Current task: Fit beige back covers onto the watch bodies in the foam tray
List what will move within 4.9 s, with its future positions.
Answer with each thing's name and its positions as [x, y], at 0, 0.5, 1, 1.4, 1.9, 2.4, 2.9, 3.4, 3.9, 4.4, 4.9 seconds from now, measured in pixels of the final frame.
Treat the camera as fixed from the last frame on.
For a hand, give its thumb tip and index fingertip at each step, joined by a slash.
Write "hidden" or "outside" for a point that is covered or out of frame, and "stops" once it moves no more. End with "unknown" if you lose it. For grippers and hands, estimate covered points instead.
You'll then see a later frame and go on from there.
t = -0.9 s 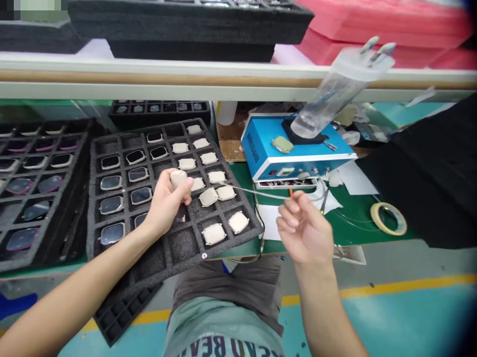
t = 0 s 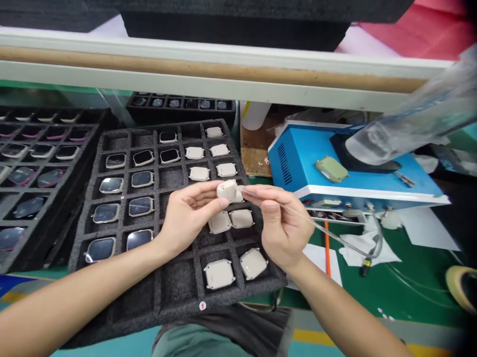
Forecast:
clear air tube with nozzle: [313, 224] [308, 222] [308, 223] [308, 223] [334, 224] [340, 225] [333, 226] [324, 229] [323, 228] [322, 229] [326, 230]

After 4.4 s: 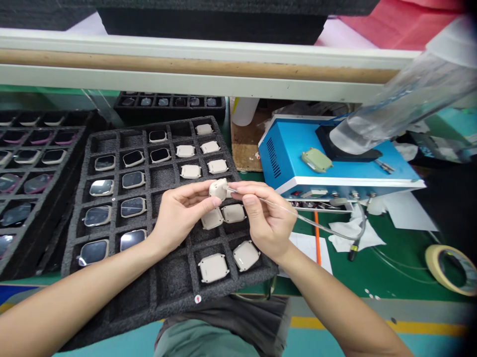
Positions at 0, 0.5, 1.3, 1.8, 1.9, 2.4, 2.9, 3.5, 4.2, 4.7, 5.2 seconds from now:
smartwatch with beige back: [218, 189] [221, 188] [211, 199] [192, 230] [185, 236] [185, 236] [179, 227] hidden hidden [172, 219] [172, 219]
smartwatch with beige back: [212, 218] [212, 218] [212, 218] [212, 218] [212, 218] [212, 218] [212, 218] [209, 217] [216, 215] [215, 210] [178, 194]
clear air tube with nozzle: [302, 218] [305, 219] [316, 262] [341, 314] [340, 322] [332, 313] [356, 332] stops
left hand: [227, 202]/[221, 183] [226, 201]/[220, 182] [219, 194]/[219, 181] [207, 213]/[214, 191] [203, 218]/[210, 192] [205, 229]/[208, 206] [180, 216]/[184, 208] [217, 226]/[215, 218] [232, 223]/[224, 212] [222, 219]/[219, 215] [205, 209]/[186, 194]
right hand: [246, 197]/[235, 194] [245, 197]/[235, 193] [225, 196]/[221, 193] [215, 213]/[209, 212] [212, 214]/[207, 215] [208, 214]/[208, 217] [244, 210]/[242, 212] [252, 239]/[248, 240] [229, 231]/[228, 234] [208, 229]/[228, 213] [305, 297]/[290, 309]

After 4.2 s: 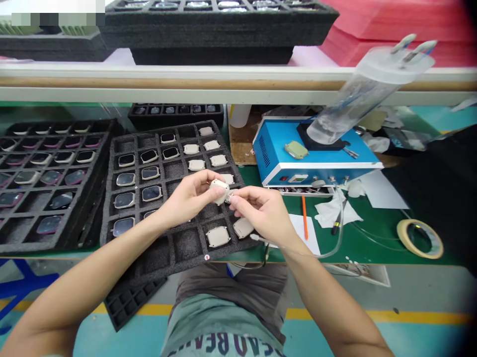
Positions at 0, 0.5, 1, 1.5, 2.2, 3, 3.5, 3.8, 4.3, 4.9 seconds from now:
smartwatch with beige back: [220, 190] [219, 187] [192, 174] [201, 167] [217, 177] stops
clear air tube with nozzle: [320, 257] [320, 257] [320, 257] [303, 227] [277, 185] [277, 186] [278, 186] [280, 186] [286, 181] [285, 181]
left hand: [231, 189]/[225, 186] [224, 188]/[222, 188] [212, 178]/[198, 172] [203, 170]/[203, 161] [222, 181]/[221, 167] [224, 183]/[223, 167] [224, 182]/[224, 168] stops
right hand: [230, 198]/[229, 203] [215, 195]/[229, 189] [286, 243]/[277, 255] unknown

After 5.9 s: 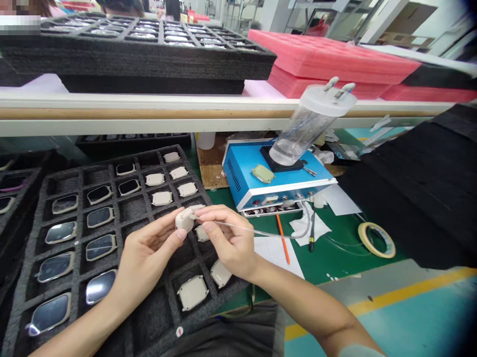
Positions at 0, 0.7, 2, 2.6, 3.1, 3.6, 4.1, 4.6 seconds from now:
smartwatch with beige back: hidden hidden hidden hidden [149, 241] [146, 236] [144, 231] [119, 225]
smartwatch with beige back: [185, 219] [184, 221] [185, 221] [184, 223] [193, 256] [178, 262] [176, 265] hidden
clear air tube with nozzle: [259, 233] [259, 233] [260, 233] [261, 235] [287, 247] [281, 291] hidden hidden
left hand: [193, 229]/[188, 209] [193, 230]/[190, 210] [193, 229]/[190, 210] [189, 228]/[186, 209] [186, 253]/[193, 245] [169, 242]/[167, 232] [149, 226]/[147, 221] [117, 218]/[123, 204]
right hand: [206, 224]/[198, 222] [205, 225]/[197, 223] [205, 225]/[198, 223] [207, 225]/[199, 223] [234, 220]/[231, 216] [190, 275]/[189, 263] [182, 267]/[173, 261] [151, 280]/[155, 286]

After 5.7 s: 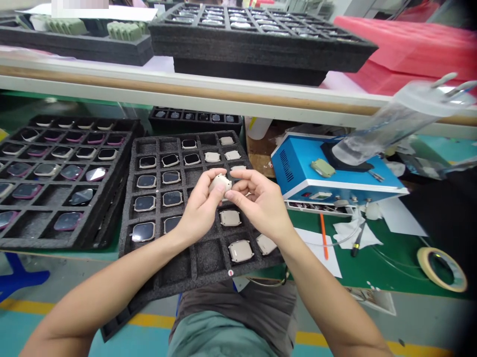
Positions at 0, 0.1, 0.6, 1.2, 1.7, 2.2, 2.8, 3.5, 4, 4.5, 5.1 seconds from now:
smartwatch with beige back: [221, 185] [222, 188] [230, 188] [234, 185] [243, 187] stops
clear air tube with nozzle: hidden hidden [314, 240] [332, 202] [314, 214] [322, 202] [319, 204] [317, 204] [318, 204] stops
left hand: [231, 181]/[229, 174] [230, 183]/[229, 179] [247, 189]/[235, 182] [245, 188]/[233, 172] [253, 195]/[243, 179] [255, 195]/[247, 179] [256, 196]/[248, 181] [255, 197]/[249, 180] [254, 196]/[246, 181] [250, 195]/[239, 176] [245, 197]/[239, 183]
right hand: [226, 193]/[229, 176] [225, 194]/[228, 175] [353, 218]/[351, 212] [335, 200]/[323, 198] [269, 188]/[264, 184] [283, 190]/[273, 187] [273, 188]/[266, 182] [270, 191]/[264, 184] stops

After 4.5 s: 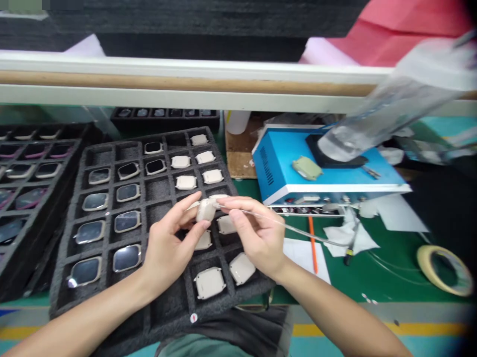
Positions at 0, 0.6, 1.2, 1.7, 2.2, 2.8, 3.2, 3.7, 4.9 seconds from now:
smartwatch with beige back: [206, 210] [207, 210] [204, 209] [206, 207] [183, 195] [186, 195] [182, 198] [189, 204] [186, 217]
clear air tube with nozzle: [294, 229] [300, 232] [298, 227] [301, 228] [332, 247] [337, 246] [341, 264] [321, 286] [291, 283]
left hand: [210, 219]/[200, 193] [205, 221]/[198, 203] [202, 221]/[208, 198] [199, 218]/[209, 198] [196, 202]/[187, 186] [183, 193]/[197, 192] [173, 194]/[200, 200] [178, 195]/[207, 200] [180, 207]/[196, 205]
right hand: [233, 211]/[222, 207] [233, 212]/[222, 208] [232, 210]/[221, 206] [232, 209]/[220, 207] [239, 205]/[231, 203] [234, 207]/[224, 205] [229, 216]/[222, 205] [317, 247]/[318, 241] [464, 353]/[404, 291]

